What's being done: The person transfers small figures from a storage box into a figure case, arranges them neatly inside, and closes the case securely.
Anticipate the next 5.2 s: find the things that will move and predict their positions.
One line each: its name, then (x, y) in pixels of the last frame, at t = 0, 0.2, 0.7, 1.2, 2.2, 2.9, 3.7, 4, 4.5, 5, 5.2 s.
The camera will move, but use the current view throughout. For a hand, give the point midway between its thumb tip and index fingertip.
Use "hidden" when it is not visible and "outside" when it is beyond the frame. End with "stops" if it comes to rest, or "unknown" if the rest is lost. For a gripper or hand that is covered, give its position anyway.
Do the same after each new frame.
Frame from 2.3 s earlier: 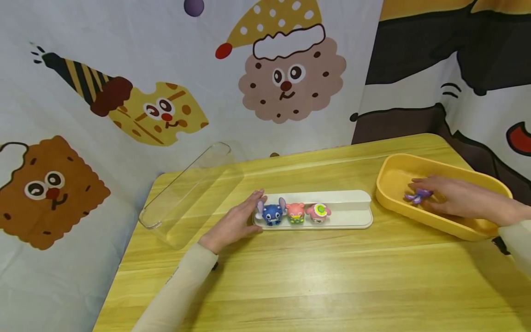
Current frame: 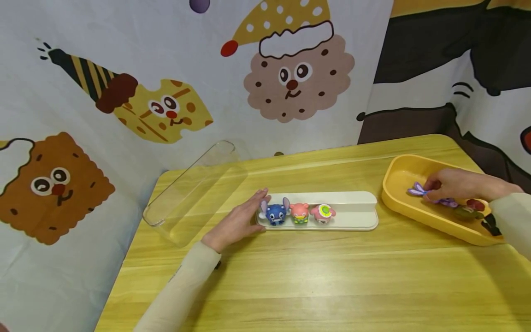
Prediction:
purple bunny figure: (433, 196) (433, 194) (434, 182) (432, 181) (401, 196) (380, 203) (363, 205) (358, 207) (354, 211) (349, 213) (348, 213)
right hand: (427, 197) (428, 195) (431, 183) (430, 181) (400, 197) (376, 205) (363, 205) (359, 207) (356, 209) (352, 212) (351, 212)

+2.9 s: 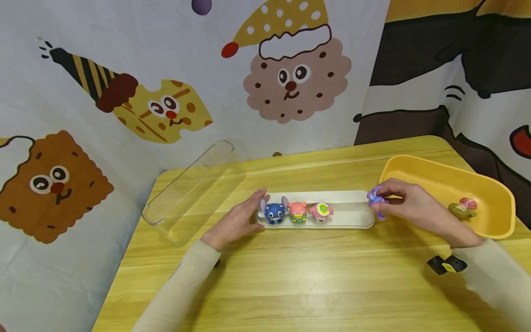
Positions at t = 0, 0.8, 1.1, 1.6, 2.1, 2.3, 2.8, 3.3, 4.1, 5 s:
purple bunny figure: (377, 201) (360, 204) (355, 206) (351, 209) (347, 211) stops
right hand: (373, 203) (360, 203) (356, 206) (353, 207) (349, 210) (349, 211) (347, 211) (350, 207) (407, 188) (455, 183)

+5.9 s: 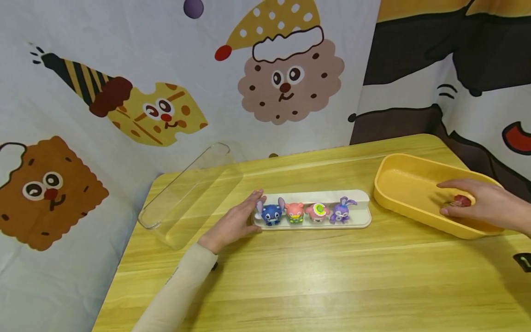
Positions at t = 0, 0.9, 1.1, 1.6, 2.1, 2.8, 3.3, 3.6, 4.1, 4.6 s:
olive-green and red figure: (458, 203) (452, 204) (452, 203) (439, 195) (443, 198) (442, 198) (446, 189) (440, 187) (422, 186) (407, 189)
right hand: (444, 200) (446, 206) (442, 205) (435, 197) (439, 200) (439, 201) (443, 192) (435, 189) (417, 188) (402, 189)

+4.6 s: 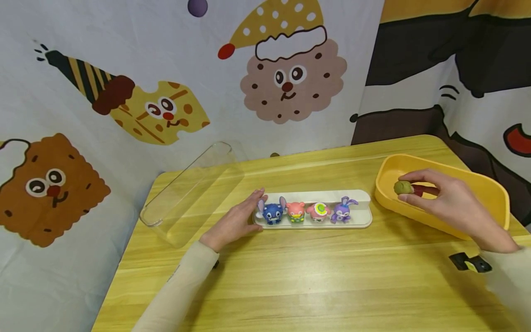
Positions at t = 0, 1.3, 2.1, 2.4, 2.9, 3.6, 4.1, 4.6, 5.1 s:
olive-green and red figure: (408, 189) (381, 201) (374, 207) (374, 207) (368, 209) (361, 212) stops
right hand: (403, 190) (377, 203) (373, 206) (373, 204) (370, 210) (364, 212) (363, 213) (361, 214) (375, 207)

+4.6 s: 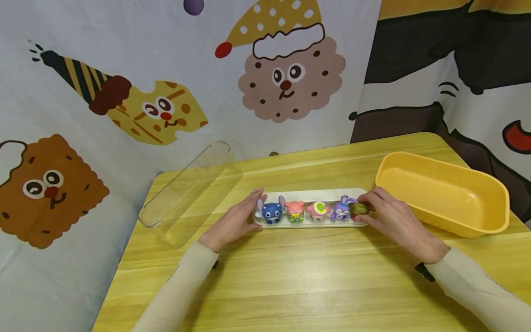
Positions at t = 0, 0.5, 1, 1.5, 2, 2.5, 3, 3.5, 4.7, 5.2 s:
clear plastic case cover: (191, 194) (191, 194) (191, 194) (191, 194) (191, 194) (191, 194) (191, 193) (189, 189) (212, 187) (230, 184)
left hand: (265, 212) (264, 212) (252, 208) (210, 198) (156, 205) (145, 210) (157, 210) (151, 208) (156, 202) (171, 197)
right hand: (360, 212) (374, 205) (369, 187) (336, 181) (311, 175) (287, 178) unknown

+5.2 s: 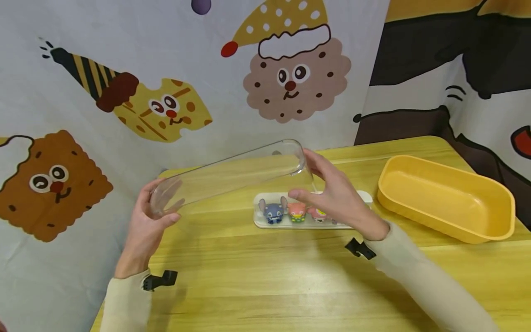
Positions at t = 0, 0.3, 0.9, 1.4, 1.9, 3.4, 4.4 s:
clear plastic case cover: (232, 184) (248, 185) (277, 185) (298, 184) (312, 187) (316, 193) (314, 196)
left hand: (174, 195) (190, 191) (216, 186) (237, 183) (251, 182) (262, 185) (264, 188)
right hand: (294, 171) (314, 173) (343, 177) (362, 180) (374, 185) (370, 197) (372, 196)

